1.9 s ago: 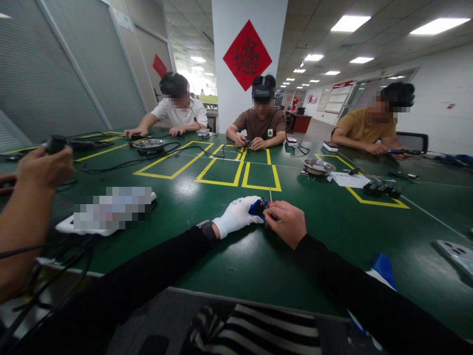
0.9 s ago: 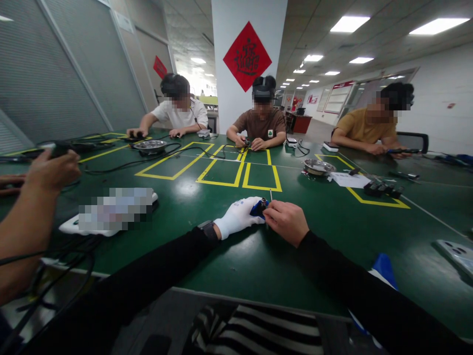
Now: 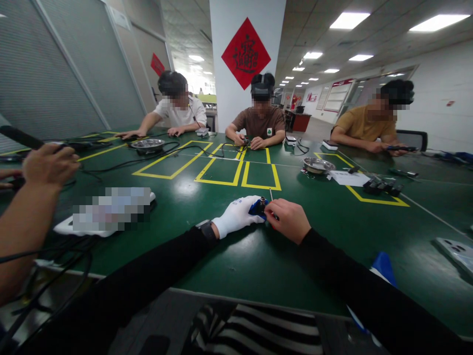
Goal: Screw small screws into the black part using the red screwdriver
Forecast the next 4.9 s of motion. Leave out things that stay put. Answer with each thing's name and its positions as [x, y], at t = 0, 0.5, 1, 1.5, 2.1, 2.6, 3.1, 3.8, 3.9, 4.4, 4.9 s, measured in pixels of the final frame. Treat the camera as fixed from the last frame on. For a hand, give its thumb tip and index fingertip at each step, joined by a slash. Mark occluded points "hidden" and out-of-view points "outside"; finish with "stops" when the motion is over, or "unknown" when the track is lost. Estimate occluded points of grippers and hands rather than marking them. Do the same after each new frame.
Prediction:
red and black screwdriver: [272, 202] [274, 210] [291, 180] [314, 187] [313, 195] [301, 203] [301, 201] [301, 198] [302, 196] [304, 194] [297, 192]
left hand: [263, 220]/[264, 203] [264, 219]/[262, 184] [267, 199]/[258, 176] [271, 220]/[270, 200] [268, 216]/[266, 202] [267, 218]/[267, 206] [269, 214]/[266, 205] [267, 218]/[266, 203] [267, 217]/[266, 201] [268, 214]/[267, 201] [269, 214]/[266, 208]
right hand: [268, 212]/[268, 214] [282, 203]/[271, 200] [286, 185]/[280, 181] [305, 187]/[302, 184] [303, 197]/[296, 193] [285, 208]/[281, 202] [287, 206]/[283, 200] [288, 204]/[284, 199] [289, 203]/[285, 198] [291, 200]/[286, 196] [286, 198]/[288, 191]

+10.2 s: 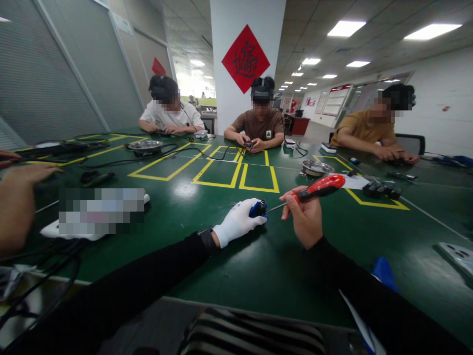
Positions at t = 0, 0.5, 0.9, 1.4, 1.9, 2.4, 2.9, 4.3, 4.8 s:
right hand: [289, 195]/[296, 192] [290, 195]/[296, 192] [291, 194]/[297, 192] [290, 195]/[295, 193] [286, 200]/[293, 194] [289, 198]/[295, 189] [289, 197]/[298, 189] [285, 200]/[294, 199] [286, 202]/[286, 196]

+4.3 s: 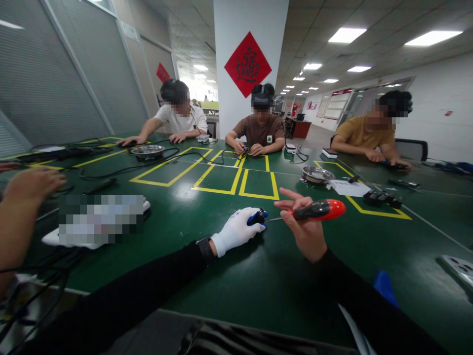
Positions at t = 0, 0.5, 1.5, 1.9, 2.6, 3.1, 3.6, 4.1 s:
red and black screwdriver: [305, 213] [299, 207] [300, 204] [302, 209] stops
right hand: [283, 213]/[292, 212] [284, 214]/[285, 208] [290, 210]/[293, 195] [289, 213]/[292, 199] [285, 212]/[289, 207] [282, 215]/[289, 209] [285, 213]/[290, 206] [287, 210]/[286, 207]

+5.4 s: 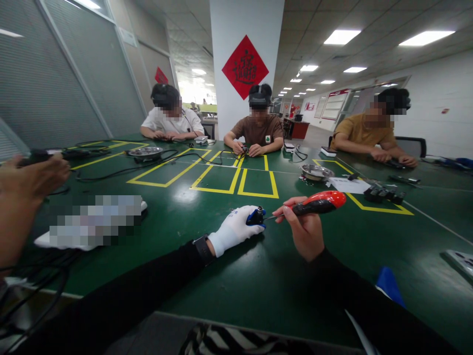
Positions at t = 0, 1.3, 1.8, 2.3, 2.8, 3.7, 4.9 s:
red and black screwdriver: [303, 208] [300, 207] [300, 201] [301, 203] [298, 204] [299, 203] [318, 212]
right hand: [286, 208]/[286, 207] [282, 208]/[289, 202] [286, 207]/[286, 200] [284, 207]/[286, 206] [279, 212]/[279, 202] [290, 207]/[290, 193] [327, 197]/[318, 209]

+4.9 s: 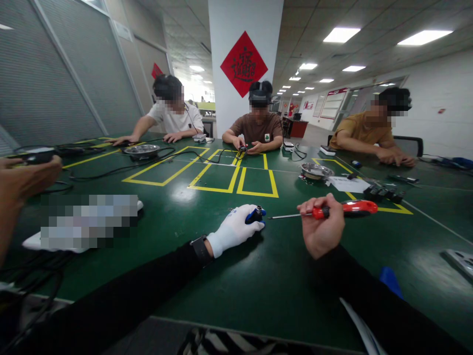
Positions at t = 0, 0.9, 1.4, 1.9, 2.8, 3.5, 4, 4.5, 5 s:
red and black screwdriver: [321, 212] [316, 211] [315, 211] [313, 211] [309, 213] stops
small black part: [256, 216] [255, 213] [257, 215] [226, 184] [195, 180] [196, 178] [196, 177] [196, 173] [198, 170]
left hand: [262, 223]/[262, 214] [261, 227]/[257, 199] [262, 227]/[263, 209] [229, 184]/[238, 183] [197, 185]/[197, 178] unknown
right hand: [330, 197]/[321, 209] [326, 202]/[317, 207] [324, 202]/[317, 207] [321, 202]/[315, 208] [317, 203]/[313, 209] stops

